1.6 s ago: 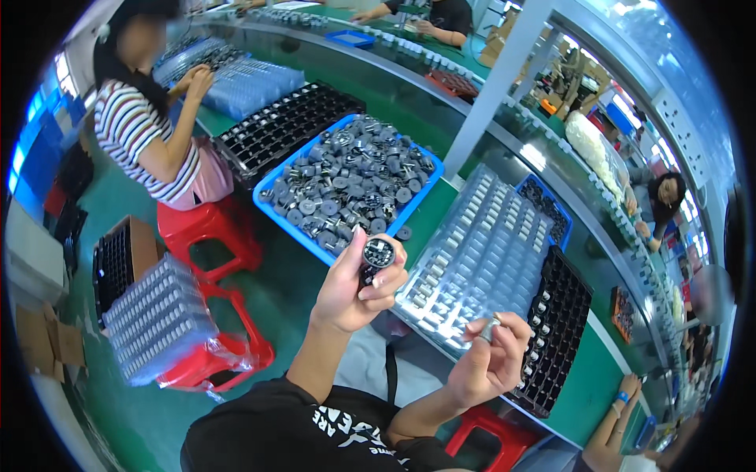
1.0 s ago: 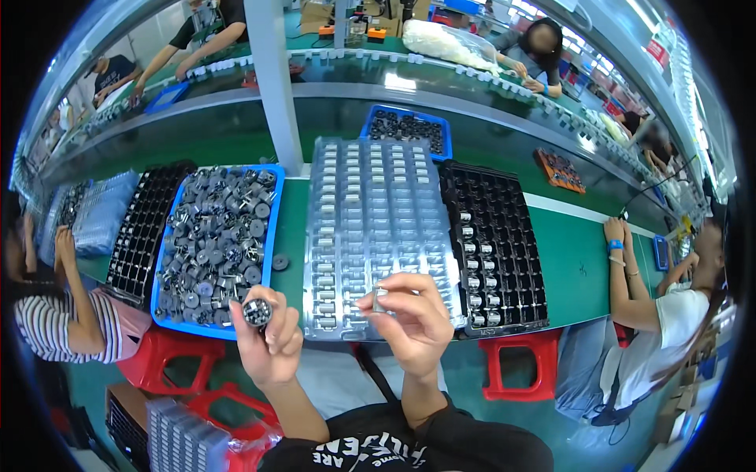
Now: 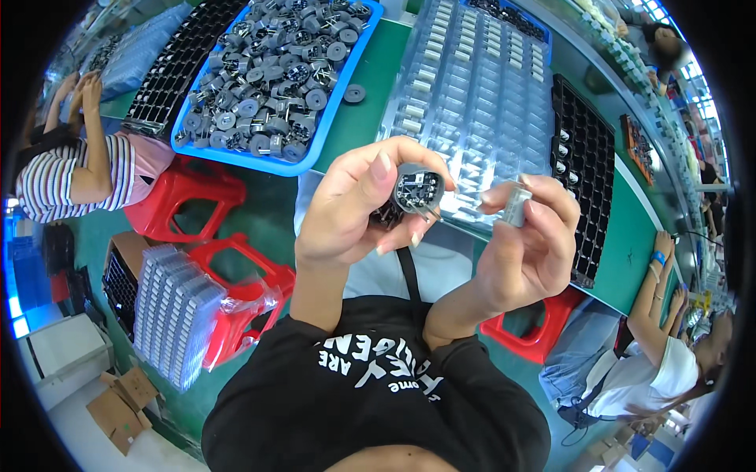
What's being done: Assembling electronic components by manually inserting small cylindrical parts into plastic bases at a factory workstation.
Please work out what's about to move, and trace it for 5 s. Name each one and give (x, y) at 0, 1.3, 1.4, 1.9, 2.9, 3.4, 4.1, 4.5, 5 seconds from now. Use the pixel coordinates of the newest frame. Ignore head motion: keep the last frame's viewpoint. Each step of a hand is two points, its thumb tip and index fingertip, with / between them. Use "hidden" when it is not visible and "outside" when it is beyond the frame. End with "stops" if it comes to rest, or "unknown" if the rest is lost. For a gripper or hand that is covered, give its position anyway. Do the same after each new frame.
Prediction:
grey round plastic base with pins: (417, 190) (408, 198) (405, 188) (408, 188) (404, 191) (415, 193) (371, 152) (382, 158) (402, 166)
small silver cylindrical capacitor: (516, 205) (432, 416) (440, 368) (450, 198) (427, 200) (442, 204) (534, 166) (492, 149) (488, 151)
grey round plastic base with pins: (386, 214) (378, 218) (377, 210) (377, 208) (373, 211) (383, 208) (363, 186) (369, 189) (385, 193)
left hand: (370, 136)/(442, 178) (368, 155)/(431, 188) (365, 146)/(428, 181) (371, 143)/(430, 177) (369, 139)/(424, 181) (387, 149)/(437, 180) (321, 115)/(402, 134) (332, 118)/(409, 141) (353, 124)/(424, 153)
right hand: (490, 215)/(528, 200) (477, 421)/(538, 471) (485, 418)/(537, 465) (430, 211)/(465, 192) (429, 208)/(444, 202) (429, 219)/(454, 193) (525, 190)/(547, 155) (484, 166)/(507, 146) (482, 165)/(503, 147)

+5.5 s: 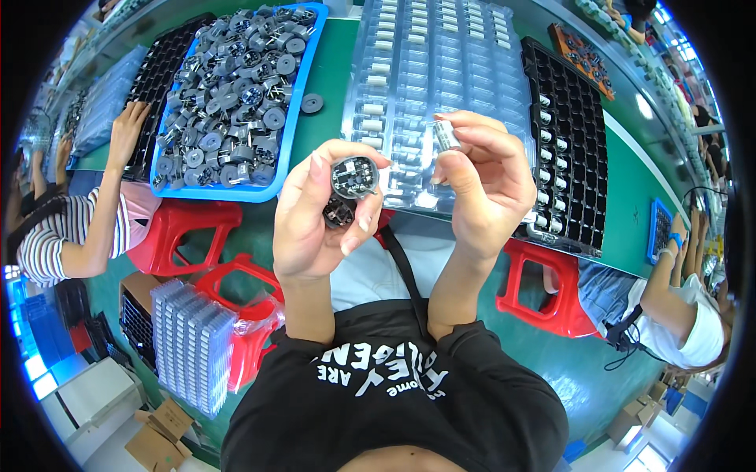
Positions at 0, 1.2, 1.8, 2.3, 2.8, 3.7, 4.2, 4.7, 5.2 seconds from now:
grey round plastic base with pins: (354, 177) (474, 215) (492, 230) (464, 227) (468, 254) (470, 252) (481, 234) (584, 208) (570, 229)
small silver cylindrical capacitor: (445, 137) (552, 209) (534, 251) (523, 265) (480, 254) (480, 244) (487, 236) (586, 209) (572, 230)
grey round plastic base with pins: (338, 212) (463, 244) (473, 249) (448, 238) (437, 260) (438, 259) (450, 244) (462, 228) (468, 223)
left hand: (299, 146)/(376, 159) (472, 203)/(499, 196) (483, 210)/(512, 210) (449, 193)/(489, 204) (466, 203)/(475, 248) (472, 205)/(467, 249) (479, 220)/(489, 215) (468, 241)/(481, 222) (462, 213)/(480, 208)
right hand: (435, 156)/(459, 131) (549, 227)/(571, 211) (526, 258)/(560, 251) (516, 267)/(545, 262) (497, 272)/(513, 273) (495, 265)/(507, 257) (497, 251)/(508, 244) (595, 222)/(599, 218) (583, 245)/(587, 239)

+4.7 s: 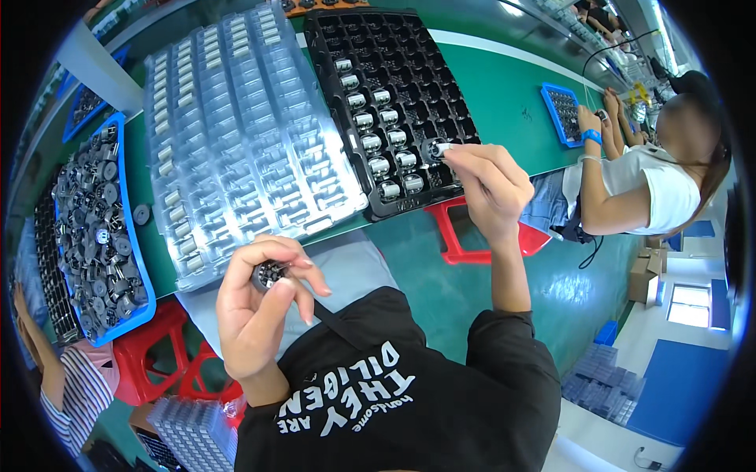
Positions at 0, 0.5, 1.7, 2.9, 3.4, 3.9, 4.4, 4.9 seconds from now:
grey round plastic base with pins: (435, 151) (440, 177) hidden hidden hidden hidden (409, 184) hidden
small silver cylindrical capacitor: (438, 150) (443, 176) hidden hidden hidden hidden (409, 184) hidden
grey round plastic base with pins: (269, 275) (263, 273) (120, 308) (132, 283) (147, 298) (165, 280) (400, 136) hidden
small silver cylindrical capacitor: hidden hidden hidden (159, 288) (170, 284) (167, 276) (405, 133) hidden
left hand: (283, 283)/(288, 257) (237, 278)/(286, 240) (128, 322)/(106, 289) (136, 302)/(123, 286) (163, 324)/(133, 297) (179, 296)/(140, 285) (121, 257)/(98, 240) (128, 235)/(111, 224)
right hand: (458, 157)/(456, 152) (465, 185)/(461, 177) (193, 186)/(177, 187) (181, 277)/(133, 279) (194, 279)/(153, 294) (193, 284)/(152, 272) (427, 143)/(424, 137) (448, 155)/(444, 149)

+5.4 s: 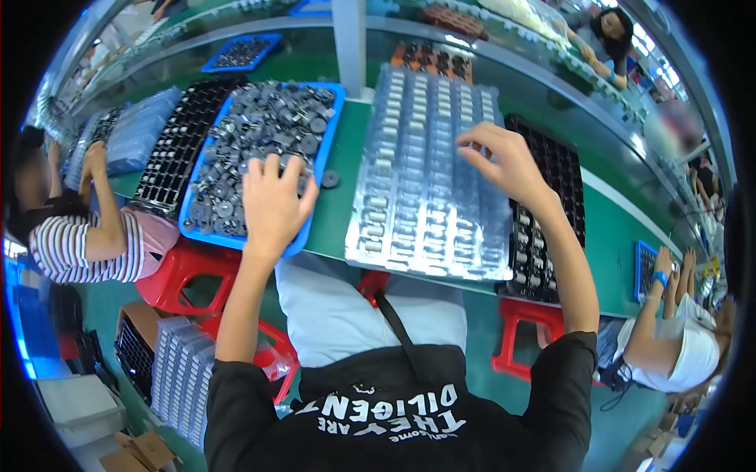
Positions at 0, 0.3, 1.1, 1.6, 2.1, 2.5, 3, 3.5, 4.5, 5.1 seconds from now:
grey round plastic base with pins: hidden hidden (266, 149) (366, 234) (374, 253) (402, 268) (436, 280) (456, 271) (554, 236) hidden
small silver cylindrical capacitor: hidden hidden hidden (410, 233) (417, 265) (419, 270) (446, 277) (465, 269) hidden hidden
left hand: (308, 179)/(297, 174) (310, 179)/(306, 175) (278, 147)/(268, 139) (367, 250)/(361, 203) (355, 266)/(394, 220) (395, 282)/(420, 235) (427, 300)/(451, 250) (456, 290)/(454, 247) (272, 160)/(270, 152) (287, 171)/(303, 146)
right hand: (466, 154)/(466, 145) (430, 132)/(425, 123) (433, 149)/(429, 138) (414, 249)/(399, 211) (417, 278)/(412, 246) (417, 291)/(424, 270) (446, 295)/(455, 281) (469, 284)/(480, 272) (551, 240)/(553, 232) (397, 207)/(378, 199)

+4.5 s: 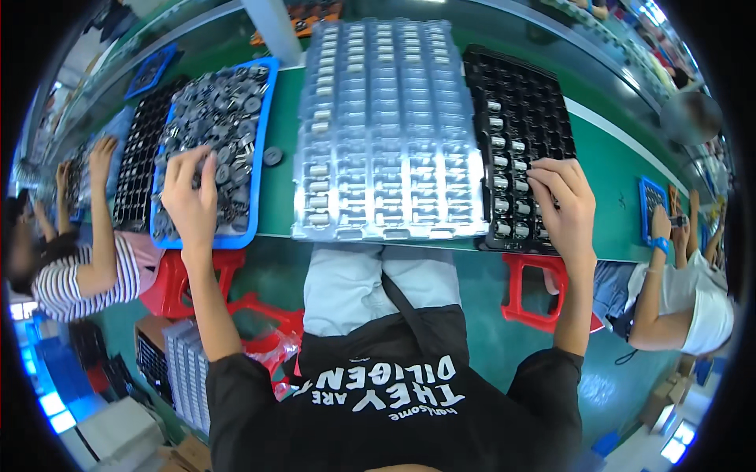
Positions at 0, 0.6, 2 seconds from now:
grey round plastic base with pins: hidden (241, 163) (272, 190)
grey round plastic base with pins: hidden (250, 203) (277, 237)
left hand: (206, 157)/(203, 151) (217, 166)/(229, 135) (233, 187)/(278, 158)
right hand: (532, 182)/(533, 172) (339, 172)/(316, 170) (296, 198)/(263, 184)

